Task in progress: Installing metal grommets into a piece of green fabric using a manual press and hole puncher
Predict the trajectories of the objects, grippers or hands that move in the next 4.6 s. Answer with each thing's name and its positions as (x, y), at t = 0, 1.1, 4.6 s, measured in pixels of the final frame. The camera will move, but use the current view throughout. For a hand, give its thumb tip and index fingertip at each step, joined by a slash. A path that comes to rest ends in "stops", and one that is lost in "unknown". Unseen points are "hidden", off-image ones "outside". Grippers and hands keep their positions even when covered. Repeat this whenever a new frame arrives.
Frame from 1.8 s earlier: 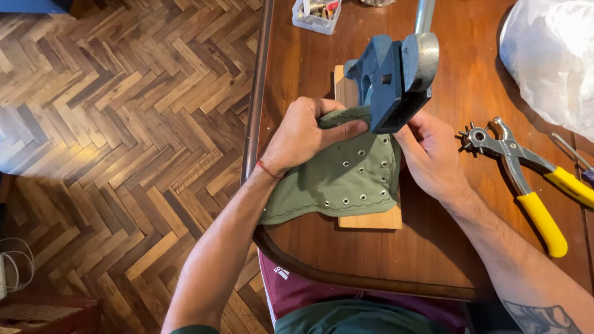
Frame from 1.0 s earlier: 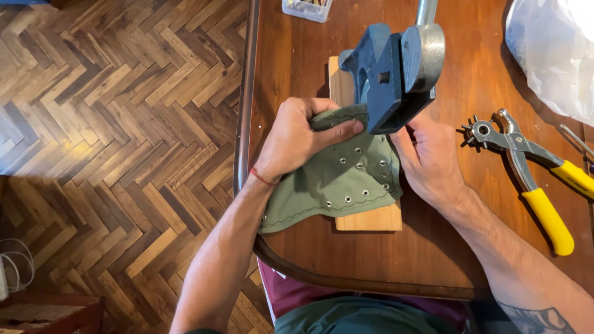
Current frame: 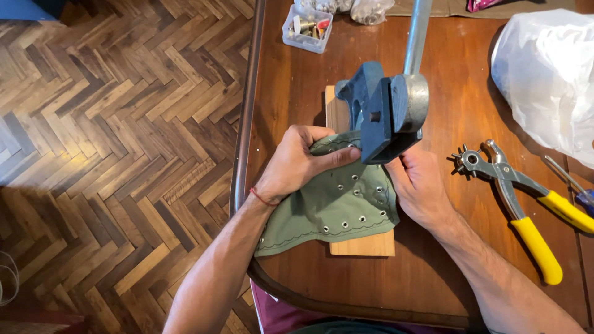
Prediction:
green fabric with grommets: (334, 204) (334, 207) (447, 211)
yellow-handled hole punch pliers: (513, 190) (513, 190) outside
left hand: (357, 154)/(340, 162) (355, 157)/(336, 163) (500, 318)/(491, 305)
right hand: (391, 149)/(381, 156) (390, 152)/(381, 157) outside

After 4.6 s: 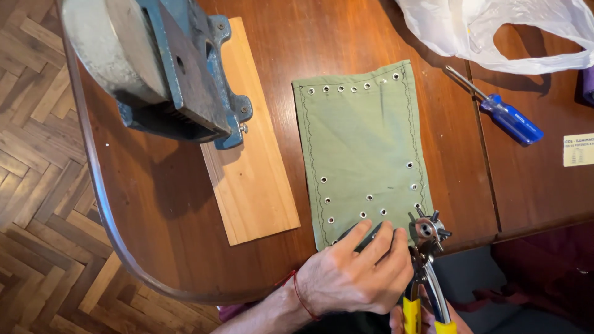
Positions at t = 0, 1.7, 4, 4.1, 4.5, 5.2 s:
green fabric with grommets: (362, 153) (360, 164) (377, 172) (373, 176) (331, 262) (288, 258)
yellow-handled hole punch pliers: (427, 278) hidden hidden (477, 222) (499, 153) (420, 122)

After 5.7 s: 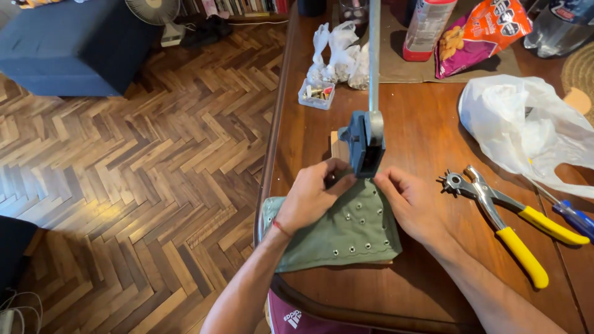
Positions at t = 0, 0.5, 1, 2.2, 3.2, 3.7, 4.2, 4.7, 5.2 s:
green fabric with grommets: (339, 232) (338, 225) (337, 227) (335, 222) (340, 231) (335, 226) (338, 226) (326, 234) (370, 265)
blue grommet press with lever: (366, 141) (366, 141) (366, 141) (382, 190) hidden hidden (400, 150) (362, 140) (370, 142)
left hand: (359, 178)/(353, 172) (357, 175)/(351, 168) (356, 174)/(359, 168) (363, 190)/(355, 177) (357, 191)/(358, 169) (357, 181)/(360, 173) (359, 187)/(361, 169) (343, 200)/(343, 176) (348, 255)/(333, 211)
right hand: (375, 175)/(376, 193) (372, 168)/(371, 178) (370, 170)/(372, 180) unknown

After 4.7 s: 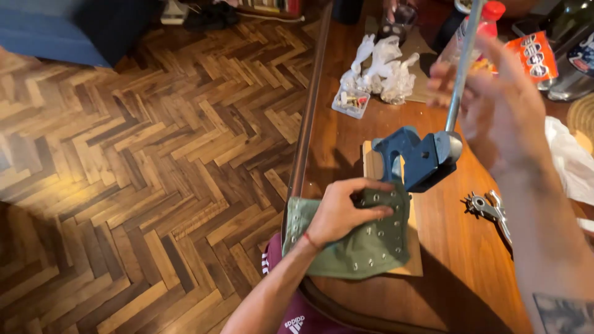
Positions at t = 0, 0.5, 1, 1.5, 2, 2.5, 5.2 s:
green fabric with grommets: (357, 243) (414, 286) (398, 287) (397, 264) (389, 251) (388, 250) (382, 237)
left hand: (393, 213)/(393, 190) (416, 270)/(397, 225) (387, 245)/(388, 200) (404, 206)/(398, 197) (399, 184)/(391, 184) (401, 186)/(394, 187) (396, 201)/(397, 185)
right hand: (471, 78)/(472, 37) (449, 265)/(433, 240) (439, 235)/(424, 234) (409, 198)/(408, 195) (410, 182)/(412, 186) (408, 180)/(411, 185) unknown

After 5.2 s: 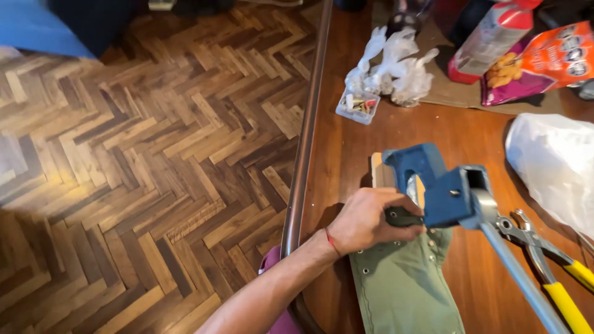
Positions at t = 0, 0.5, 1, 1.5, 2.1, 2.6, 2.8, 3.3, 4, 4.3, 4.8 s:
green fabric with grommets: (404, 278) (397, 278) (402, 290) (412, 297) (423, 295) (419, 292) (419, 294) (441, 317) outside outside outside
left hand: (421, 235)/(421, 214) (419, 234)/(420, 216) (422, 231)/(418, 217) (422, 235)/(421, 216) (421, 236)/(423, 203) (420, 238)/(420, 214) (421, 240)/(420, 216) (447, 281)/(451, 256) outside outside outside

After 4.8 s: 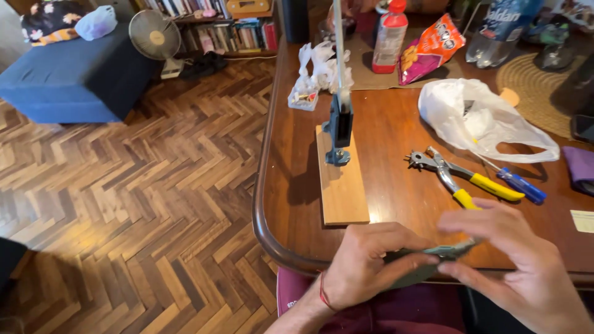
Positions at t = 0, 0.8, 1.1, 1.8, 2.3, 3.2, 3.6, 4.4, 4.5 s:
green fabric with grommets: (422, 260) (370, 236) (363, 232) (343, 221) (343, 215) (334, 201) (339, 206) stops
left hand: (431, 261)/(432, 251) (360, 227)/(356, 236) (351, 212)/(349, 201) (345, 190)/(323, 188) (333, 182)/(319, 181) (299, 173)/(299, 164) (353, 166)/(349, 157) (367, 180)/(364, 163) (364, 178)/(364, 157)
right hand: (442, 270)/(442, 227) (387, 242)/(392, 238) (406, 206)/(403, 202) (380, 183)/(380, 186) (377, 181)/(377, 182) (377, 170)/(370, 170) (377, 169)/(370, 173) (381, 171)/(380, 172) (381, 172)/(378, 172)

